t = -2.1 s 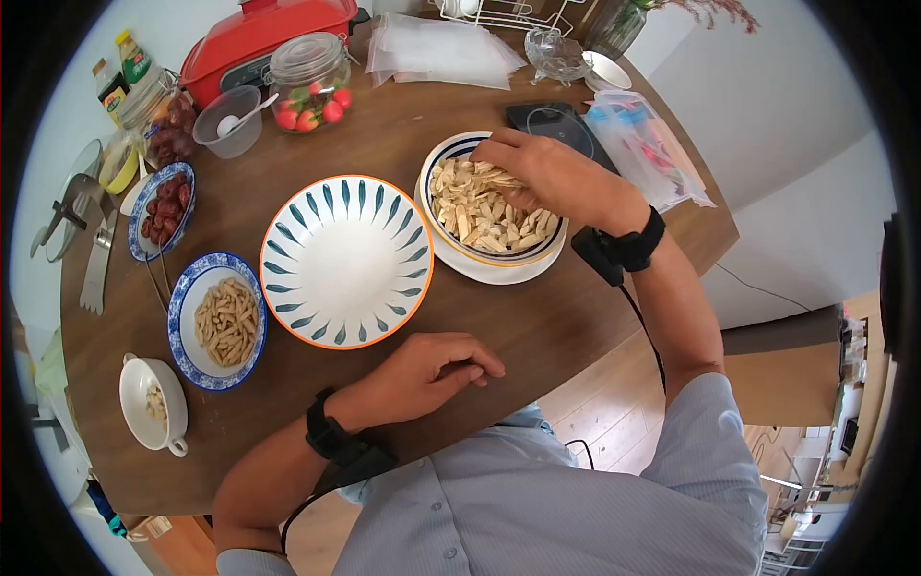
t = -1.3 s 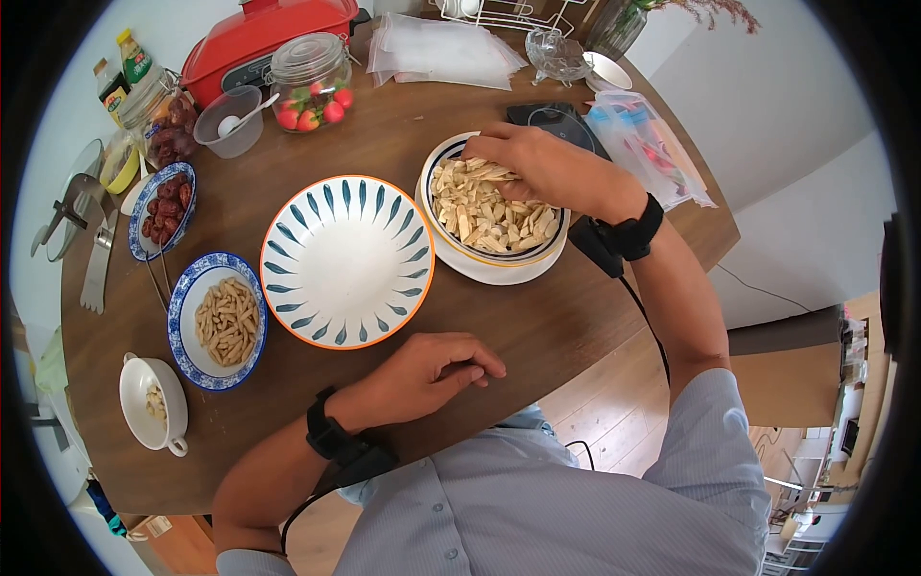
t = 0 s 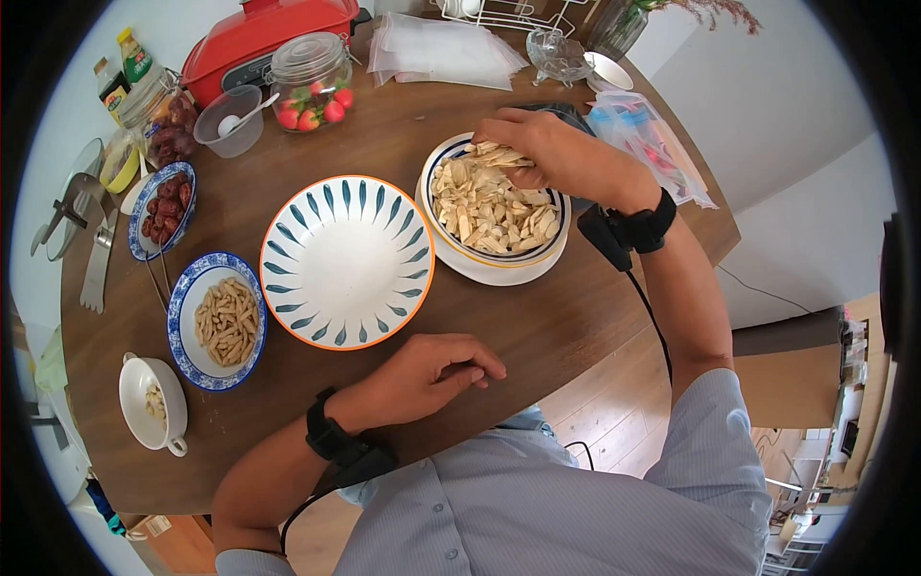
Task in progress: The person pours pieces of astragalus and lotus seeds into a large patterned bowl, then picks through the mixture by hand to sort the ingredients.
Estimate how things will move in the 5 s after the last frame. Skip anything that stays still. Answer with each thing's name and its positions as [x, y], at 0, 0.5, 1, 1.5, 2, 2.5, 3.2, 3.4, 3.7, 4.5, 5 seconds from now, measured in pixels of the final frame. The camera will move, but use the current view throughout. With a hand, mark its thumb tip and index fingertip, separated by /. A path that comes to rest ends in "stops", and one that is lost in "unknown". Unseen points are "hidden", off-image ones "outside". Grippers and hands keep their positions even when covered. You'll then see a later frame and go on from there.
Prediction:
handful of astragalus slices: [498, 156] [493, 140] [336, 261] [347, 270] stops
right hand: [517, 180]/[481, 139] [507, 167]/[469, 127] [352, 259]/[299, 232] [366, 225]/[350, 215] [539, 248]/[470, 186] [529, 232]/[463, 178] [519, 238]/[479, 185] [511, 224]/[479, 188] [517, 215]/[502, 199] [486, 226]/[466, 166] [490, 212]/[472, 181]

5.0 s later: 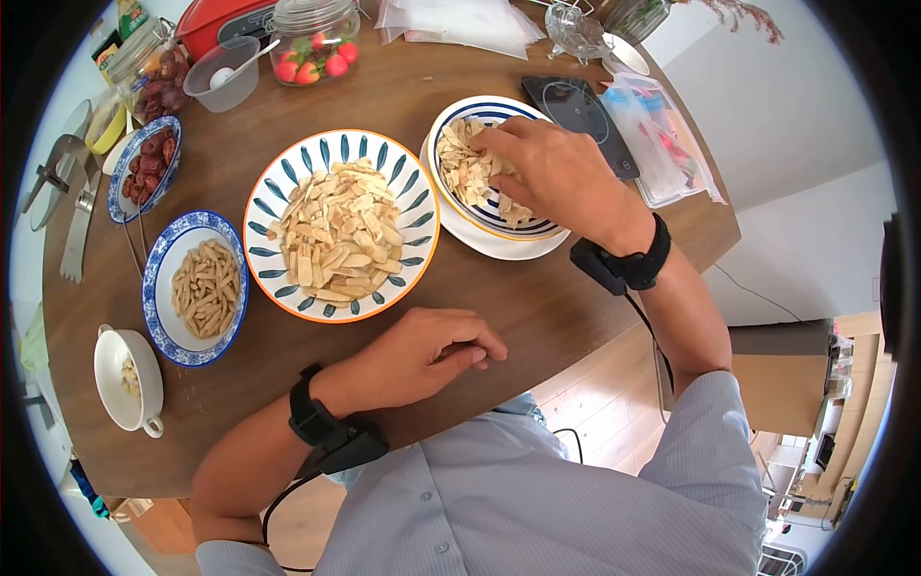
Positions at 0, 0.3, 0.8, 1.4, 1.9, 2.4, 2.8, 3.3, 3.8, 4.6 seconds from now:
left hand: [471, 357]/[500, 355] [466, 356]/[495, 354] [466, 357]/[496, 355] [474, 357]/[498, 355] [460, 351]/[497, 358] [458, 349]/[488, 359] [455, 344]/[476, 358] [468, 324]/[487, 333] [482, 313]/[500, 316] [451, 331]/[467, 321]
right hand: [500, 180]/[484, 145] [511, 166]/[502, 152] [529, 143]/[522, 134] [387, 159]/[385, 149] [264, 238]/[213, 191] [221, 306]/[173, 311] [235, 404]/[192, 383] [338, 414]/[301, 406] [341, 412]/[299, 400] [232, 348]/[188, 343]

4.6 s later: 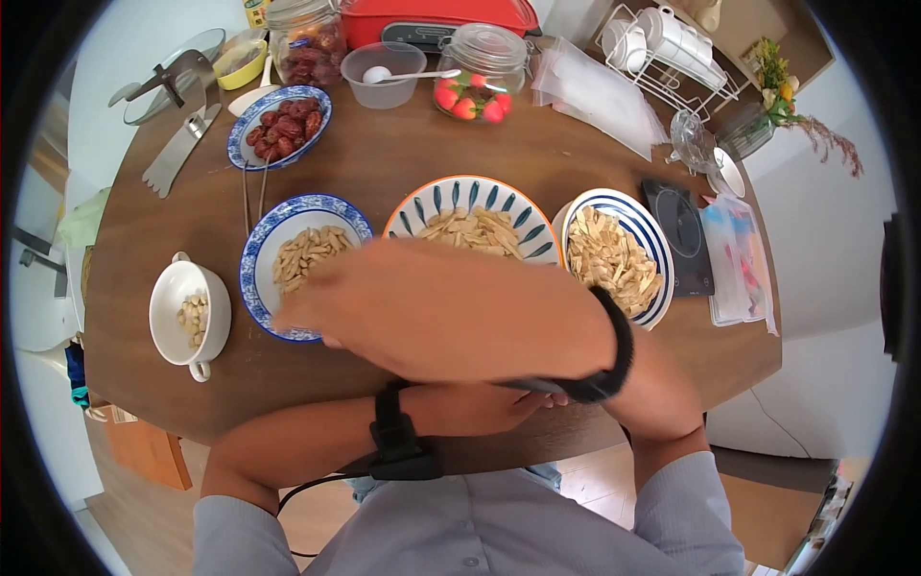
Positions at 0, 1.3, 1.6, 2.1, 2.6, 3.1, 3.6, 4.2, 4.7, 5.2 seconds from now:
blue and white porcelain bowl: [305, 266] [407, 183] [494, 184] [462, 140] [289, 222] [317, 236] [323, 250] [302, 255] stops
white two-handled cup: [190, 314] [190, 314] [190, 314] [190, 314] [190, 314] [190, 314] [190, 314] [188, 315] [152, 287] [463, 200]
left hand: [538, 389]/[553, 385] [546, 388]/[573, 387] [542, 388]/[574, 385] [546, 390]/[575, 384] [546, 386]/[573, 387] [543, 385]/[570, 389] [543, 387]/[568, 388] [551, 391]/[554, 394] [542, 387]/[565, 394] [546, 388]/[573, 386]
right hand: [364, 346]/[314, 323] [428, 114]/[380, 82] [538, 144]/[487, 109] [542, 125]/[456, 70] [291, 158]/[266, 128] [306, 186]/[284, 164] [317, 209]/[303, 193] [187, 258]/[190, 259] [164, 242]/[166, 243] [518, 157]/[485, 117]

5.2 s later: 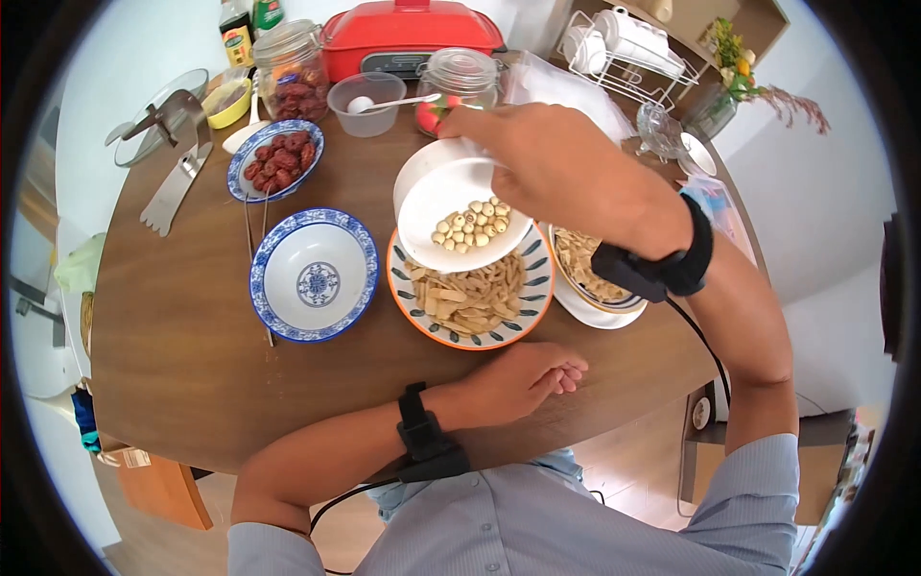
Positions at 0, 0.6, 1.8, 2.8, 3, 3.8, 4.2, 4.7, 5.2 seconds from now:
white two-handled cup: [460, 206] [449, 182] [197, 346] [211, 346] stops
handful of astragalus slices: [466, 295] [466, 295] [466, 295] [466, 295] [466, 295] [466, 295] [470, 282] [460, 291] [452, 280]
right hand: [502, 165]/[469, 133] [495, 153]/[433, 107] [210, 300]/[222, 303] [373, 236]/[346, 206] [509, 300]/[437, 250] [477, 273]/[430, 260] [523, 293]/[454, 253] [475, 270]/[439, 259] [471, 306]/[436, 260]

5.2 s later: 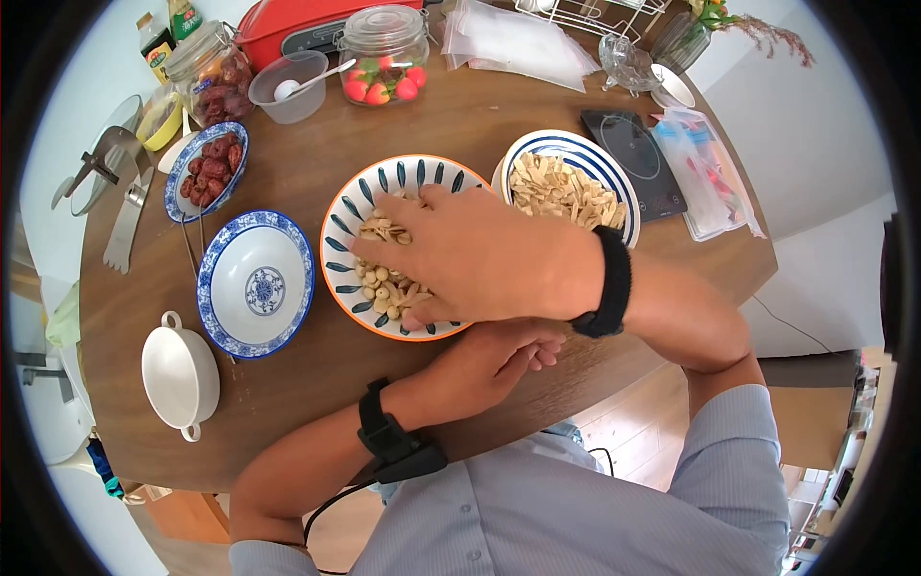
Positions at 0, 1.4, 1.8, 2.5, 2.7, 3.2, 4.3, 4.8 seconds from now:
handful of astragalus slices: [391, 266] [411, 275] [389, 269] [410, 270] stops
right hand: [419, 291]/[371, 247] [406, 245]/[371, 237] [420, 291]/[367, 257] [483, 256]/[389, 253] [437, 258]/[366, 262] [459, 260]/[377, 229] [459, 270]/[365, 258] [435, 244]/[371, 225]

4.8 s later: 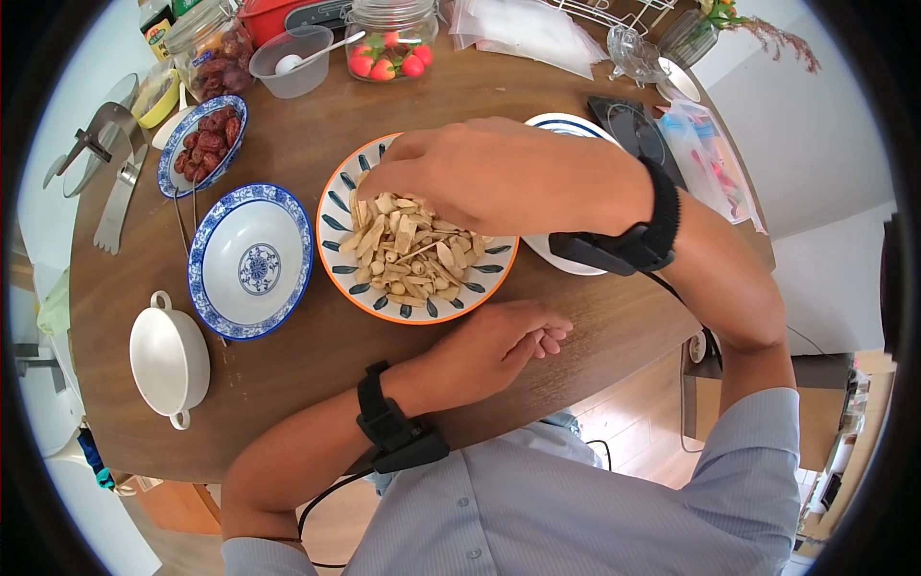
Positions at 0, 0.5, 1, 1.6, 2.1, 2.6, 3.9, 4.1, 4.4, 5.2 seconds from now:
handful of astragalus slices: [410, 245] [391, 257] [410, 250] [411, 251] [384, 246] [404, 246] [410, 253] [410, 246] [392, 254] [399, 253]
right hand: [443, 219]/[377, 198] [428, 255]/[368, 225] [481, 235]/[394, 221] [429, 204]/[388, 195] [414, 266]/[376, 227] [416, 211]/[389, 186] [441, 211]/[373, 202] [459, 230]/[383, 200] [437, 277]/[374, 239] [432, 282]/[364, 229]

